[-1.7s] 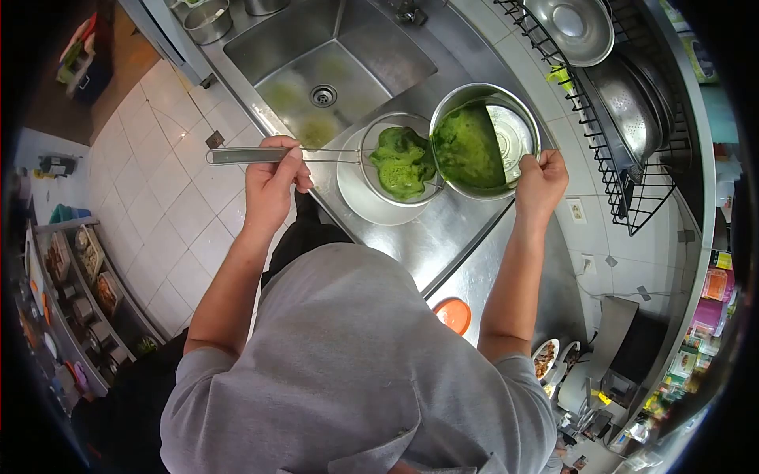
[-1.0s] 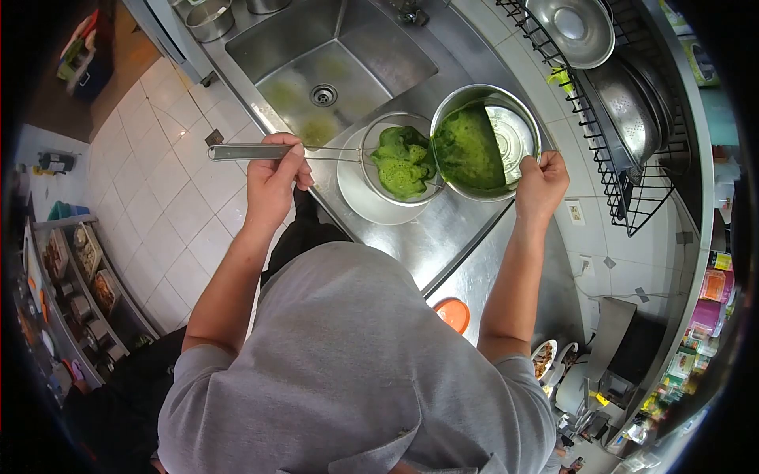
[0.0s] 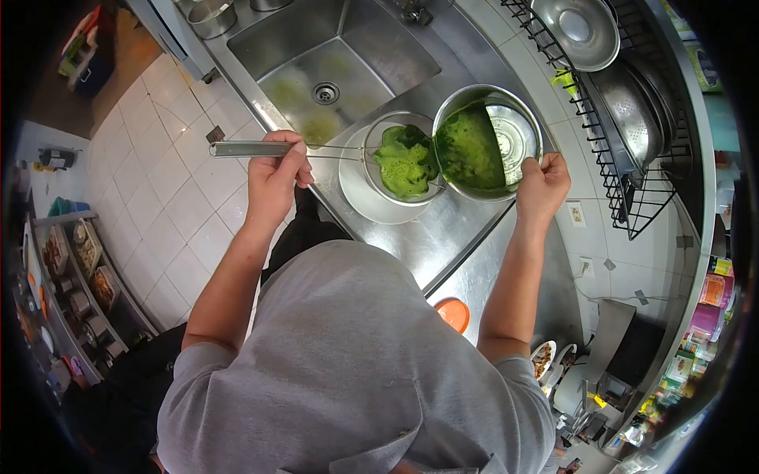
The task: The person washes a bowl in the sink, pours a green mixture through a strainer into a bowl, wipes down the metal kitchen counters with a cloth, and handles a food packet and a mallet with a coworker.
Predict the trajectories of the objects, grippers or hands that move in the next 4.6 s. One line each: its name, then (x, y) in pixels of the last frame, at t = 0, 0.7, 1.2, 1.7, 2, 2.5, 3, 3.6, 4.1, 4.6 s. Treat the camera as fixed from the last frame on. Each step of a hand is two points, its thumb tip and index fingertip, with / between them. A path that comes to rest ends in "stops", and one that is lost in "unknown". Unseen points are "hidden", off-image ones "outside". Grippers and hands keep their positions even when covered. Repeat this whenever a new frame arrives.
left hand: (299, 145)/(303, 140) (299, 146)/(300, 139) (297, 145)/(296, 137) (299, 152)/(292, 136) (301, 159)/(291, 136) (291, 183)/(279, 147) (262, 222)/(253, 217) (258, 247)/(254, 249) stops

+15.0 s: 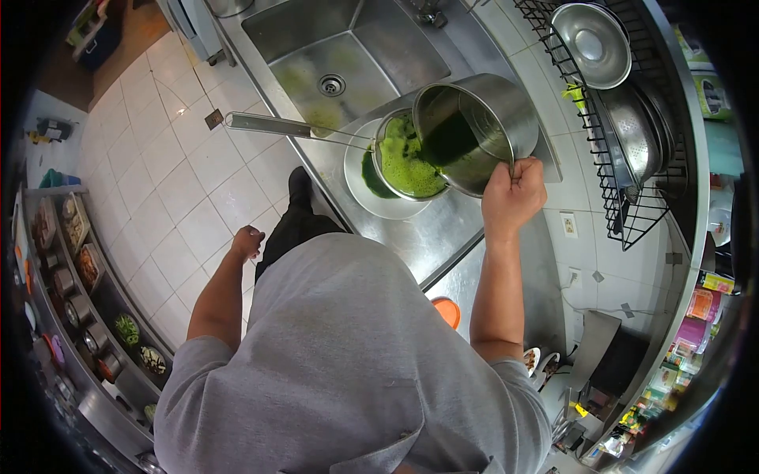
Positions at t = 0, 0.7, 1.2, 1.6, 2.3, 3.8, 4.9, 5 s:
steel pot: (474, 133) (480, 134) (490, 133) (518, 174) (392, 271) (324, 53) (379, 30) (372, 28)
left hand: (264, 233)/(260, 236) (257, 250)/(254, 253) (240, 264)/(238, 266) (216, 247)/(217, 245) (190, 168)/(190, 169) (428, 23)/(437, 23) (373, 10)/(372, 7) (373, 9)/(373, 6)
right hand: (508, 166)/(514, 176) (510, 167)/(515, 181) (508, 176)/(515, 188) (530, 221)/(529, 231) (384, 305)/(386, 312) (311, 74)/(305, 79) (349, 40)/(362, 38) (336, 18)/(337, 23)

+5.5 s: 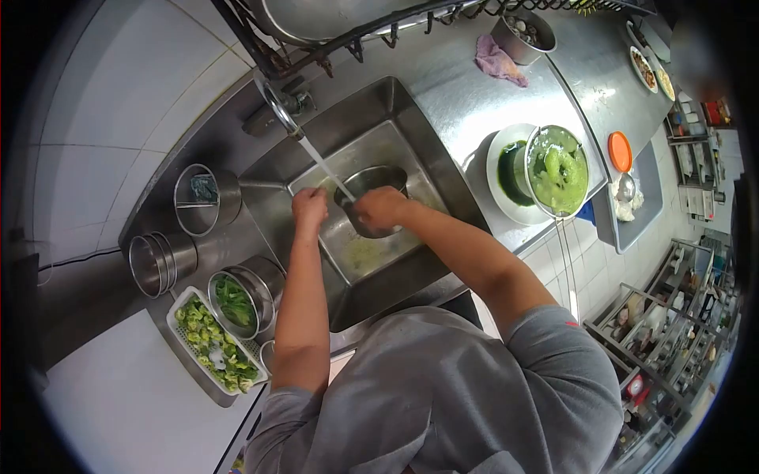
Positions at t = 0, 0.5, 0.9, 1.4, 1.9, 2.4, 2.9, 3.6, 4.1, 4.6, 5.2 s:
steel pot: (375, 197) (354, 194) (343, 197) (366, 177) (364, 190) (332, 212) (381, 234) (148, 271) (182, 255) (182, 255) hidden
stack of steel pots: (163, 262) (163, 262) (163, 262) (163, 262) (163, 262) (163, 262) (156, 264) (161, 394) (138, 358) (155, 249) (155, 257)
left hand: (321, 186)/(322, 193) (315, 164)/(317, 160) (320, 189)/(318, 189) (339, 171)/(333, 175) (340, 184)/(333, 187) (286, 191)/(288, 201) (154, 273)/(161, 270) (180, 428)/(174, 419) (154, 388)/(151, 376) (160, 260)/(151, 259) (316, 274)/(313, 260)
right hand: (364, 220)/(363, 214) (341, 205)/(340, 203) (363, 221)/(357, 218) (352, 219)/(346, 215) (352, 230)/(347, 227) (339, 211)/(339, 203) (406, 230)/(386, 228) (149, 297)/(148, 290) (178, 300)/(167, 299) (433, 329)/(431, 319) (510, 332)/(513, 326)

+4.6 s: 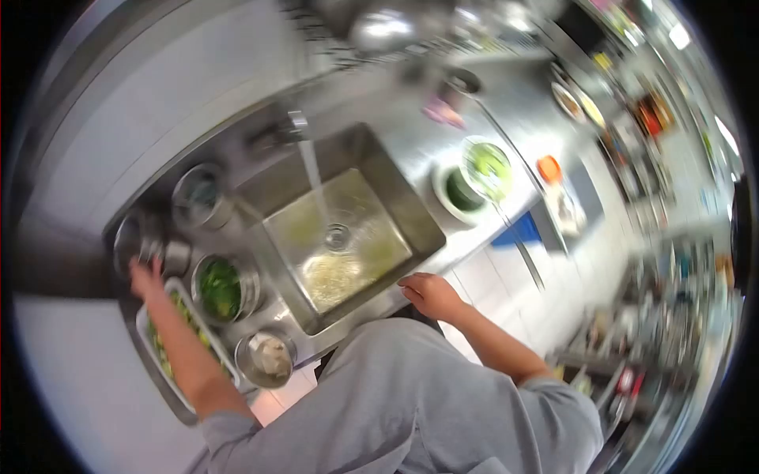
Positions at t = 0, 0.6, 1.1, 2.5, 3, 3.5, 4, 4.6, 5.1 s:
white plate: (458, 193) (458, 193) (458, 193) (458, 193) (458, 193) (469, 207) (461, 210) (461, 209) (474, 202)
left hand: (144, 255)/(134, 255) (308, 238)/(304, 233) (332, 198)/(335, 201) (382, 168)/(380, 167) (442, 182)/(440, 186) (445, 156)/(445, 159) (449, 151)/(449, 157) (447, 166)/(451, 165) (460, 179)/(458, 176)
right hand: (408, 290)/(405, 285) (480, 335)/(482, 331) (511, 337)/(508, 337) (497, 312)/(495, 311) (500, 219)/(495, 218) (492, 217)/(489, 214) (481, 218)/(475, 218) (502, 212)/(496, 211) (524, 203)/(519, 199)

